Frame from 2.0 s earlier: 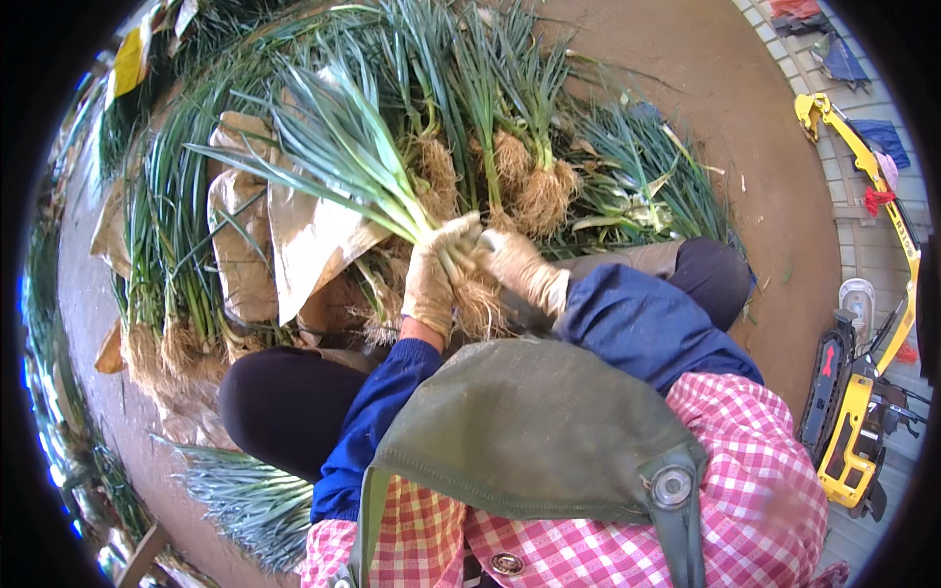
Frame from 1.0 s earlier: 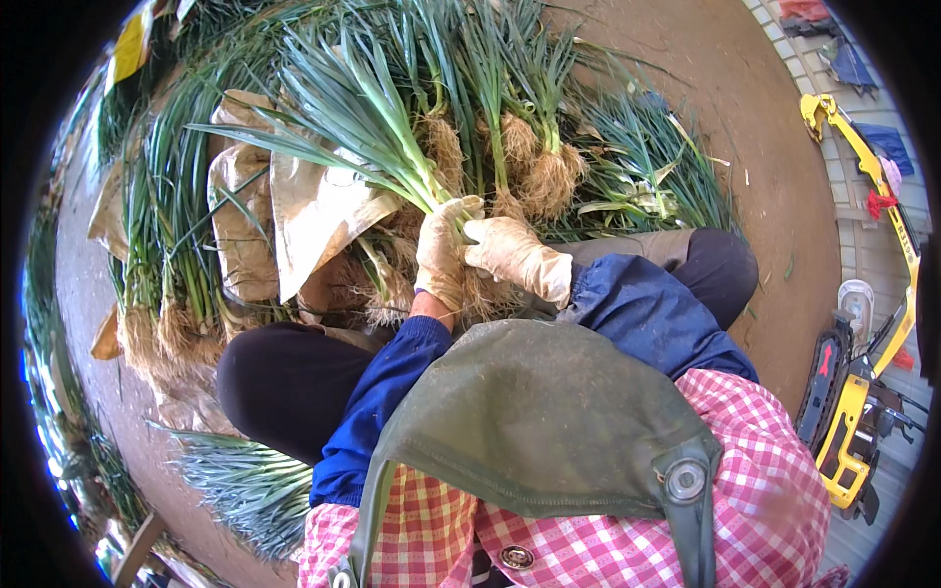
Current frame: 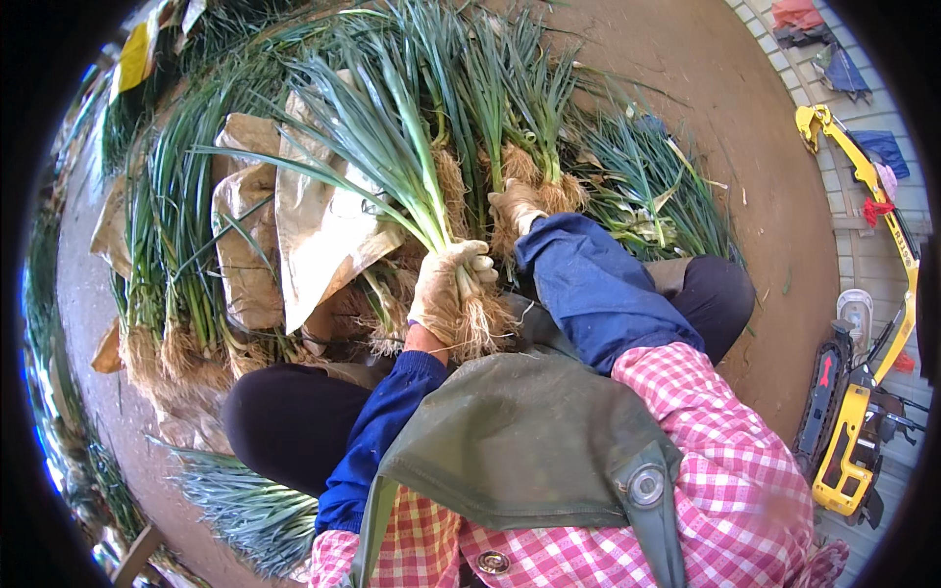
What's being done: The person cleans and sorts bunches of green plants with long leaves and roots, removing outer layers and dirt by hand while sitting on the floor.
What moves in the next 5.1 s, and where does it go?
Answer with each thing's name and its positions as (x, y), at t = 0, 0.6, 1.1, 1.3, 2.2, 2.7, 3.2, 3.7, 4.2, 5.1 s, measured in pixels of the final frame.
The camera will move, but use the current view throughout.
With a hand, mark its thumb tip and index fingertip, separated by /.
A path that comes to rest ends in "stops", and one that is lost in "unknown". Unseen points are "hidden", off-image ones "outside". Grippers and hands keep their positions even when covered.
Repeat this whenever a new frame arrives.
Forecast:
bunch of green onions: (421, 203) (417, 210) (385, 227) (403, 217) (408, 215) (399, 219) (391, 222) (401, 219) (412, 227) (407, 217)
thin green onion: hidden hidden hidden hidden (467, 208) (460, 223) (680, 157) hidden hidden hidden
left hand: (455, 247)/(462, 249) (456, 250)/(464, 247) (440, 252)/(444, 246) (438, 246)/(448, 242) (451, 252)/(461, 251) (437, 243)/(451, 239) (446, 246)/(446, 249) (442, 254)/(447, 250) (466, 279)/(473, 282) (451, 248)/(465, 239)
right hand: (470, 197)/(487, 190) (458, 185)/(455, 201) (467, 221)/(458, 241) (511, 185)/(493, 197) (446, 193)/(444, 192) (457, 218)/(444, 240) (703, 198)/(689, 218) (551, 185)/(533, 191) (439, 155)/(443, 160) (467, 251)/(465, 241)

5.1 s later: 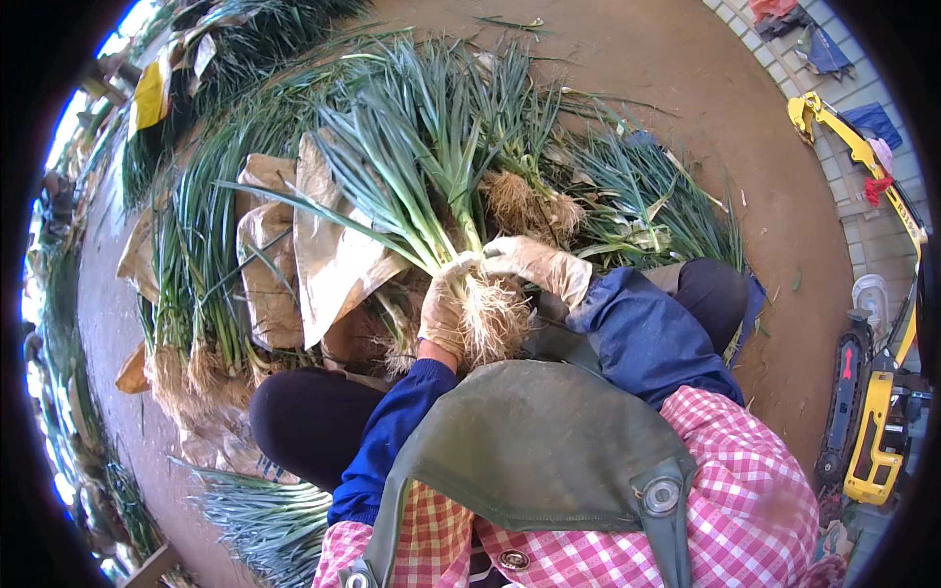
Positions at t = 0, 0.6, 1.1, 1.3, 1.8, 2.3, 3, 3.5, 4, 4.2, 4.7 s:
bunch of green onions: (426, 235) (424, 229) (417, 226) (415, 231) (414, 238) (414, 235) (424, 221) (386, 236) (431, 229) (418, 239) (419, 236)
left hand: (466, 262)/(479, 254) (460, 261)/(463, 256) (439, 266)/(452, 258) (446, 265)/(460, 257) (454, 264)/(458, 261) (447, 260)/(467, 254) (453, 254)/(459, 242) (446, 252)/(456, 240) (469, 260)/(476, 253) (468, 266)/(467, 261) (459, 268)/(456, 264)
right hand: (482, 266)/(481, 258) (468, 241)/(473, 243) (510, 178)/(519, 176) (456, 202)/(448, 222) (453, 245)/(461, 251) (459, 246)/(449, 252) (663, 229)/(667, 223) (526, 227)/(529, 223) (486, 219)/(491, 235) (451, 199)/(465, 214) (464, 230)/(473, 254)

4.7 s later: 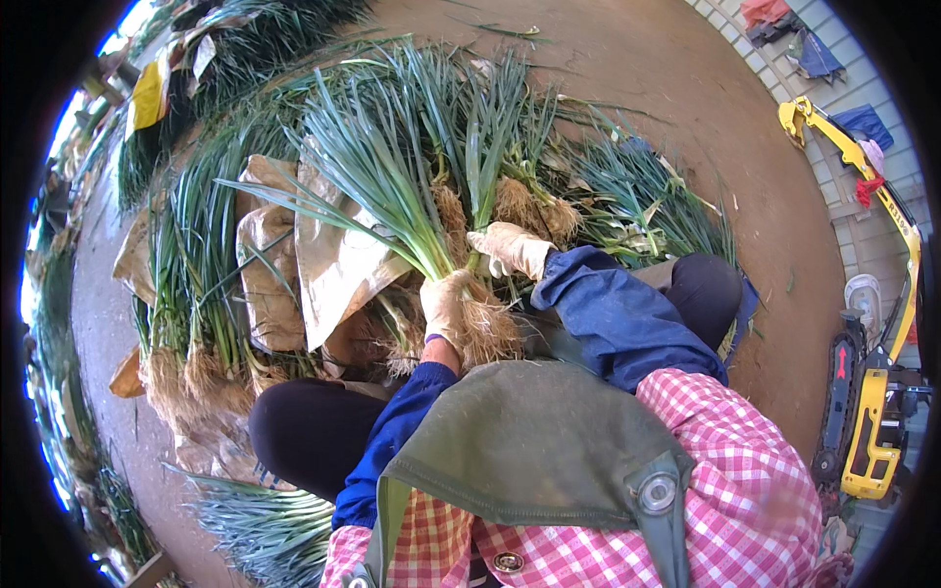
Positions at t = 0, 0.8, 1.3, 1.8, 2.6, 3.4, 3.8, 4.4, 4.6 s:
bunch of green onions: (426, 238) (431, 236) (414, 233) (422, 229) (432, 244) (426, 240) (430, 243) (469, 249) (474, 252)
left hand: (466, 269)/(463, 266) (455, 264)/(466, 262) (443, 270)/(459, 259) (457, 263)/(469, 257) (458, 273)/(461, 271) (490, 281)/(484, 277) (479, 275)/(478, 275) (512, 300)/(513, 287) (507, 316)/(524, 304)
right hand: (470, 233)/(479, 257) (642, 239)/(644, 220) (456, 232)/(438, 242) (458, 242)/(444, 249) (498, 311)/(500, 307) (485, 208)/(491, 205) (546, 158)/(529, 158) (484, 206)/(442, 248) (504, 197)/(436, 234)

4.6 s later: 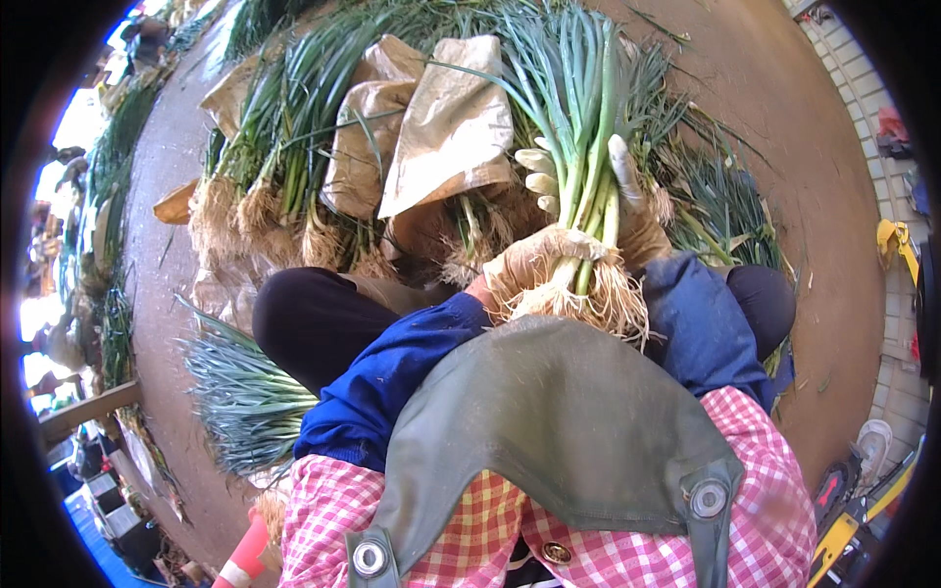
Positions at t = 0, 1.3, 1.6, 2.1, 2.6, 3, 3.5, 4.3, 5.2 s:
bunch of green onions: (582, 176) (729, 54) (770, 71) (736, 52) (734, 61) (758, 66) (733, 67) (741, 39) hidden
left hand: (591, 246)/(607, 247) (530, 264)/(536, 242) (689, 117)/(695, 95) (708, 81)/(698, 79) (633, 239)/(653, 202) (695, 112)/(677, 94) (661, 291)/(649, 273) (642, 41)/outside unknown
right hand: (628, 138)/(551, 149) (777, 45)/(748, 23) (764, 45)/(740, 28) (769, 49)/(743, 25) (776, 57)/(750, 35) (760, 48)/(736, 28) (773, 59)/(745, 34) (709, 31)/(694, 14) (534, 170)/(530, 168)

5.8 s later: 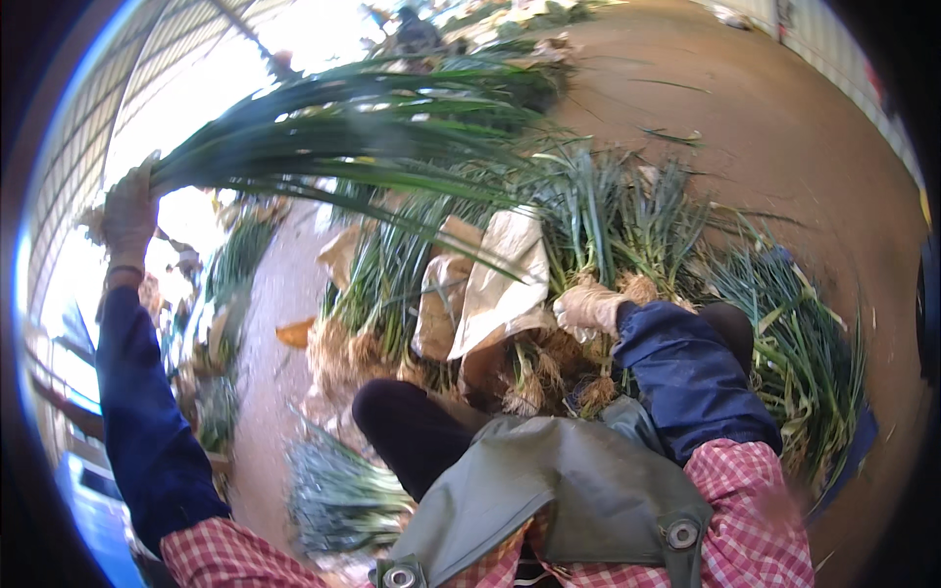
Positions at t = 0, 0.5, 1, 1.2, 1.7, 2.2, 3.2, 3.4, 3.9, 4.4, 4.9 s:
bunch of green onions: (279, 144) (217, 447) (334, 527) (373, 498) hidden hidden hidden hidden hidden hidden hidden
green onion with roots: hidden hidden hidden hidden hidden (676, 275) (597, 312) (615, 308) (637, 279) (582, 283) (573, 290)
left hand: (154, 179)/(154, 147) (236, 489)/(229, 495) (389, 517)/(396, 520) (389, 519)/(384, 521) (335, 331)/(333, 312) (568, 324)/(576, 319) (597, 334)/(608, 334) (610, 351)/(628, 345) (607, 359)/(623, 356) (579, 339)/(590, 340) (564, 340)/(575, 345)
right hand: (568, 318)/(570, 318) (604, 324)/(611, 333) (611, 325)/(616, 334) (653, 299)/(656, 307) (606, 303)/(613, 305) (667, 300)/(678, 297) (604, 284)/(581, 302) (630, 247)/(591, 260) (674, 113)/(657, 135) (574, 312)/(568, 328) (674, 298)/(681, 307)

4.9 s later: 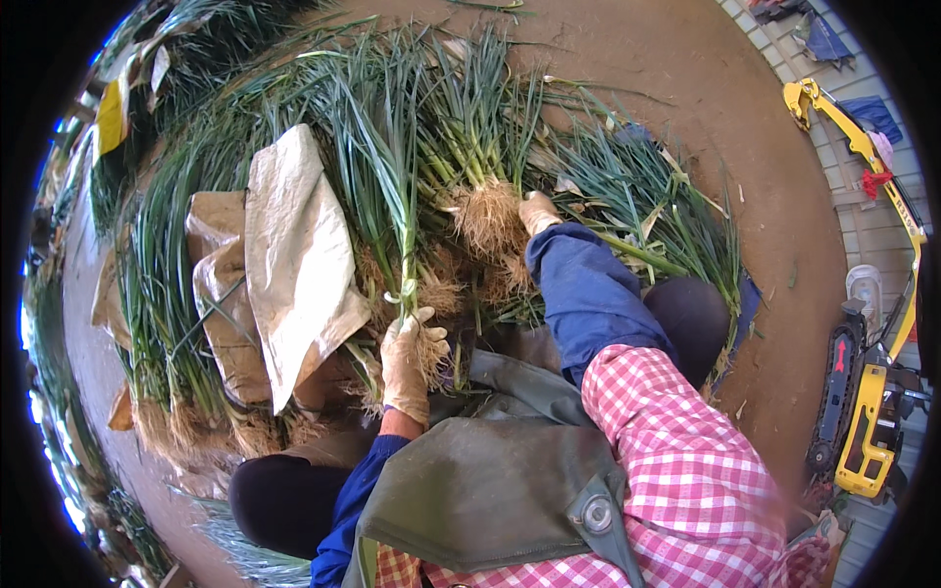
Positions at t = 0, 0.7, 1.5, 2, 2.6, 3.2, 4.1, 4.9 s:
green onion with roots: (407, 235) (423, 219) (401, 233) (381, 237) (408, 239) (419, 241) (428, 255) (386, 239)
left hand: (418, 313)/(434, 309) (432, 282)/(438, 277) (407, 304)/(407, 296) (389, 306)/(403, 295) (410, 308)/(433, 305) (447, 312)/(431, 275) (441, 322)/(438, 286) (402, 293)/(412, 298)
right hand: (530, 194)/(538, 201) (627, 133)/(616, 145) (414, 273)/(408, 280) (459, 185)/(469, 186) (394, 240)/(422, 233) (427, 239)/(422, 260) (431, 293)/(427, 296) (655, 224)/(656, 203)

